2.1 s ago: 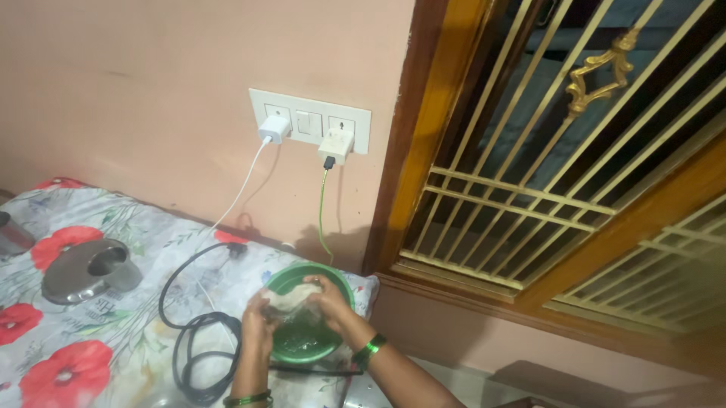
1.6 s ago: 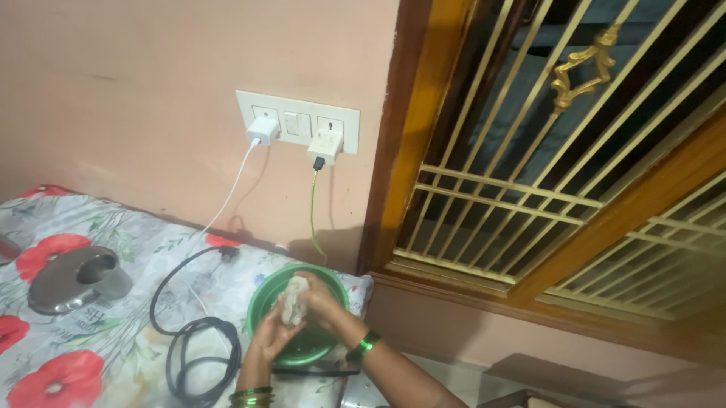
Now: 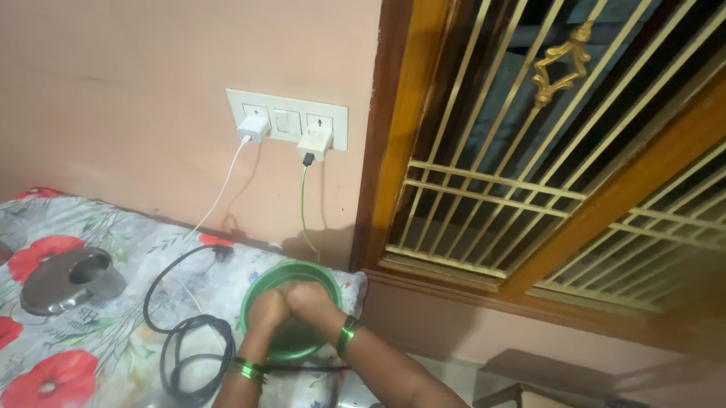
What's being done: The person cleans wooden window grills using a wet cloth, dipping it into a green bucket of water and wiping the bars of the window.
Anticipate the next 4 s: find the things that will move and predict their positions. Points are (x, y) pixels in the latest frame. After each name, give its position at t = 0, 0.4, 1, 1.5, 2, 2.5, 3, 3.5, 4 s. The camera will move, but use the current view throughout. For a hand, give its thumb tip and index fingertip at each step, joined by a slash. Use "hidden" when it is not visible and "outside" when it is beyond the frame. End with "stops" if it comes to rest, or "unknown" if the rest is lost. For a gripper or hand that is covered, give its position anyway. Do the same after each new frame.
white cleaning cloth: (285, 296) (284, 297) (322, 301) (451, 314) (599, 373) (602, 322) (584, 301) (566, 295) (578, 305)
wooden chair with beige seat: (544, 399) (544, 399) (544, 399) (544, 399) (544, 399) (544, 399) (544, 399) outside outside
left hand: (287, 300)/(282, 300) (285, 297)/(284, 296) (323, 301)/(313, 290) (435, 312)/(426, 304) (586, 343)/(562, 337) (582, 323)/(570, 315) (559, 288)/(546, 290) (570, 284)/(563, 271) (583, 293)/(574, 291)
right hand: (292, 298)/(290, 296) (294, 308)/(298, 302) (325, 317)/(330, 285) (462, 326)/(469, 316) (605, 372)/(606, 371) (621, 323)/(625, 321) (623, 302)/(627, 298) outside outside

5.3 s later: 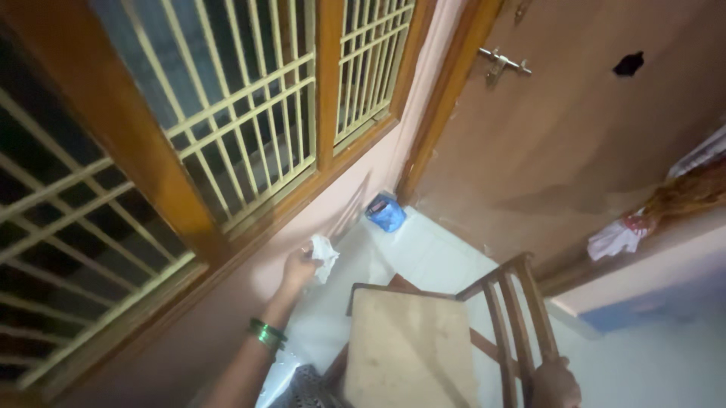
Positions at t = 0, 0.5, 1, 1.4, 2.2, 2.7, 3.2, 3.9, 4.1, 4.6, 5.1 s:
white cleaning cloth: (323, 256) (313, 255) (314, 221) (295, 199) (299, 166) (284, 159) (262, 102) (278, 133) (291, 94) (287, 167) (275, 129)
wooden chair with beige seat: (445, 346) (443, 352) (427, 328) (427, 328) hidden hidden hidden hidden hidden hidden hidden
left hand: (322, 261)/(318, 243) (313, 250)/(310, 233) (311, 219)/(309, 201) (299, 203)/(299, 181) (287, 166)/(287, 159) (260, 163)/(256, 158) (237, 150)/(229, 147) (227, 151)/(219, 145) (235, 130)/(218, 125) (218, 153)/(204, 155) (214, 149)/(203, 157)
right hand: (543, 356)/(563, 360) (536, 370)/(558, 369) (492, 349)/(517, 347) (435, 329)/(462, 323) (310, 180)/(307, 170) (304, 134)/(306, 123) (273, 74)/(278, 56) (283, 113)/(287, 103) (282, 93)/(290, 73) (276, 159)/(279, 148) (267, 109)/(271, 98)

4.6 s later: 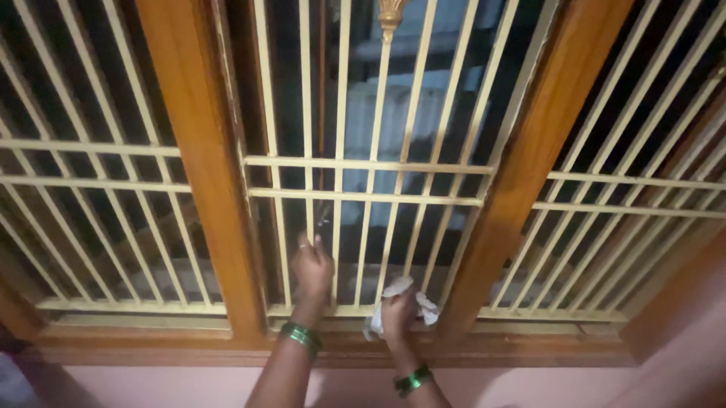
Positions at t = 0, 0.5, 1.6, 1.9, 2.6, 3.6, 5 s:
white cleaning cloth: (402, 306) (406, 252) (394, 311) (390, 309) (346, 305) (355, 323) (380, 355)
left hand: (319, 241)/(311, 237) (319, 236)/(309, 238) (305, 235)/(314, 253) (302, 232)/(314, 253) (300, 238)/(312, 256) (302, 236)/(313, 254) (300, 239)/(312, 261)
right hand: (395, 288)/(407, 279) (409, 224)/(422, 215) (387, 310)/(397, 295) (388, 304)/(388, 299) (341, 302)/(354, 302) (362, 330)/(354, 315) (378, 357)/(389, 310)

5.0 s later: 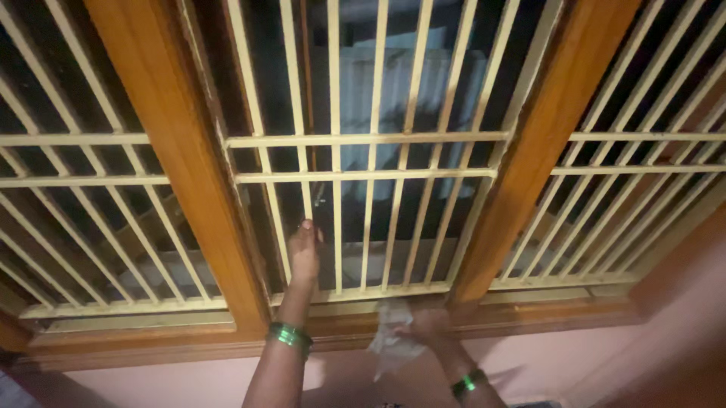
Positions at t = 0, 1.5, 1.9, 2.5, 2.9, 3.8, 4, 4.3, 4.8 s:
white cleaning cloth: (395, 333) (401, 317) (283, 343) (374, 329) (374, 302) (374, 291) (386, 271) (380, 190) (463, 200)
left hand: (305, 221)/(319, 243) (308, 222)/(322, 239) (309, 221)/(320, 238) (309, 224)/(321, 238) (328, 260)/(300, 242) (299, 145)/(276, 130) (308, 156)/(263, 141) (294, 148)/(262, 148) (291, 153)/(260, 147)
right hand: (393, 336)/(401, 287) (384, 328)/(396, 289) (320, 332)/(322, 310) (375, 326)/(376, 297) (398, 285)/(394, 276) (365, 276)/(377, 266) (393, 255)/(399, 242) (349, 179)/(359, 157) (451, 186)/(475, 165)

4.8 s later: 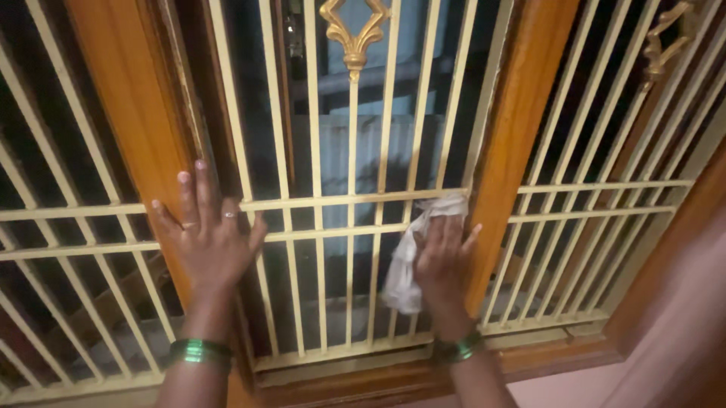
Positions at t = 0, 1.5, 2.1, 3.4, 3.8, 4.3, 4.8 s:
white cleaning cloth: (422, 247) (325, 195) (335, 281) (315, 332) (281, 301) (280, 350) (261, 334)
left hand: (255, 211)/(227, 207) (241, 214)/(222, 207) (246, 219)/(225, 212) (256, 212)/(228, 199) stops
right hand: (409, 235)/(429, 214) (297, 177)/(312, 141) (306, 288)/(312, 263) (279, 343)/(285, 315) (243, 295)/(263, 264) (269, 344)/(278, 321) (259, 319)/(254, 294)

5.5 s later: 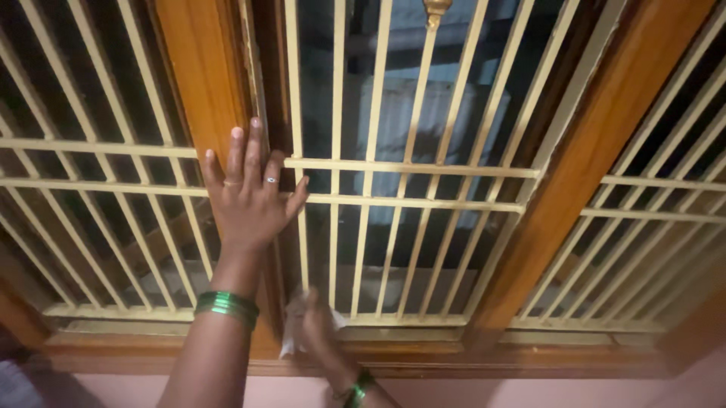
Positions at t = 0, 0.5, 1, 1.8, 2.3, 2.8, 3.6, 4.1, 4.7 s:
white cleaning cloth: (306, 321) (312, 318) (507, 299) (503, 294) (580, 164) (535, 247) (546, 208) (490, 316) (528, 341)
left hand: (301, 173)/(276, 157) (298, 175)/(267, 154) (292, 175)/(267, 126) (291, 173)/(255, 145) (308, 182)/(265, 146) (379, 170)/(366, 148) (358, 166)/(358, 150) (358, 171)/(351, 158) (357, 178)/(348, 156)
right hand: (309, 290)/(293, 301) (315, 311)/(316, 301) (510, 289)/(520, 264) (489, 285)/(533, 275) (551, 127)/(641, 89) (512, 225)/(568, 214) (519, 183)/(597, 154) (474, 308)/(516, 296) (528, 344)/(529, 328)

